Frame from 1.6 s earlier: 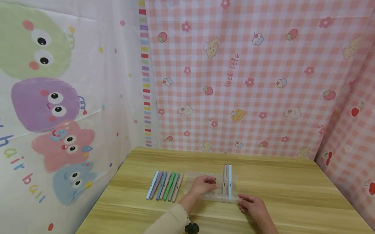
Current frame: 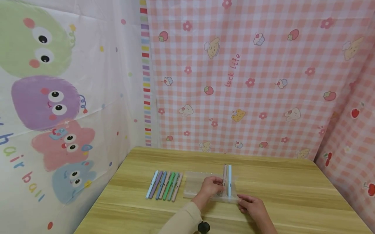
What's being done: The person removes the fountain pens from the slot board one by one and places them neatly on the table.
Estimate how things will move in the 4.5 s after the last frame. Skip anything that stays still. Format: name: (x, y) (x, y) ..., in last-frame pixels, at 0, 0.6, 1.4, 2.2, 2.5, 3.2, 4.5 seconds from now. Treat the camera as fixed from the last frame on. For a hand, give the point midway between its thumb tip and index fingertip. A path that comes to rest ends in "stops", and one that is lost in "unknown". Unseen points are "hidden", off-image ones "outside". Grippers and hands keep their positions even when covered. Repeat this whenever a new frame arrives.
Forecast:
dusty pink fountain pen: (225, 180) (220, 173) (207, 165) (186, 159) (173, 160) (156, 164) (144, 178)
left hand: (222, 183) (218, 174) (207, 165) (186, 159) (174, 159) (157, 164) (146, 176)

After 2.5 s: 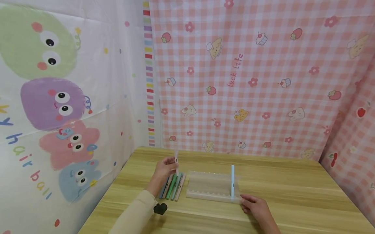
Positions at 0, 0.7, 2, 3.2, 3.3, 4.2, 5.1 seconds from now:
dusty pink fountain pen: (176, 160) (159, 164) (147, 178) (148, 182) stops
left hand: (177, 159) (160, 164) (149, 176) (150, 179) (150, 179) (151, 174) (171, 166)

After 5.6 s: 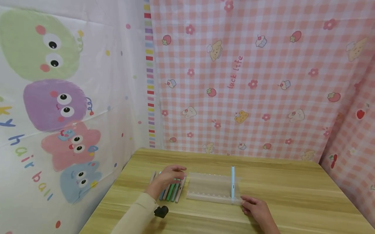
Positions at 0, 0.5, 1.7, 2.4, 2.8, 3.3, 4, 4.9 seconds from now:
light blue fountain pen: (233, 182) (233, 182) (233, 182) (233, 182) (233, 182) (233, 182) (232, 180) (217, 168)
left hand: (185, 170) (197, 174) (221, 183) (229, 183) (230, 183) (231, 184) (230, 180) (216, 167)

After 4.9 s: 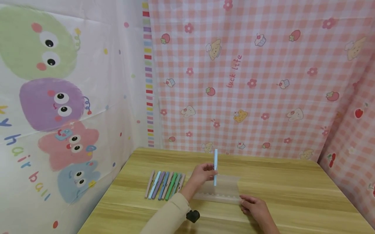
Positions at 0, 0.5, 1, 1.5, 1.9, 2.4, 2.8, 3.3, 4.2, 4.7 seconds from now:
light blue fountain pen: (216, 167) (203, 162) (185, 160) (170, 161) (164, 163) (153, 168) (144, 174) (143, 179) (144, 182) (144, 183)
left hand: (215, 167) (203, 162) (185, 158) (171, 160) (165, 162) (155, 166) (147, 172) (146, 177) (146, 179) (146, 180)

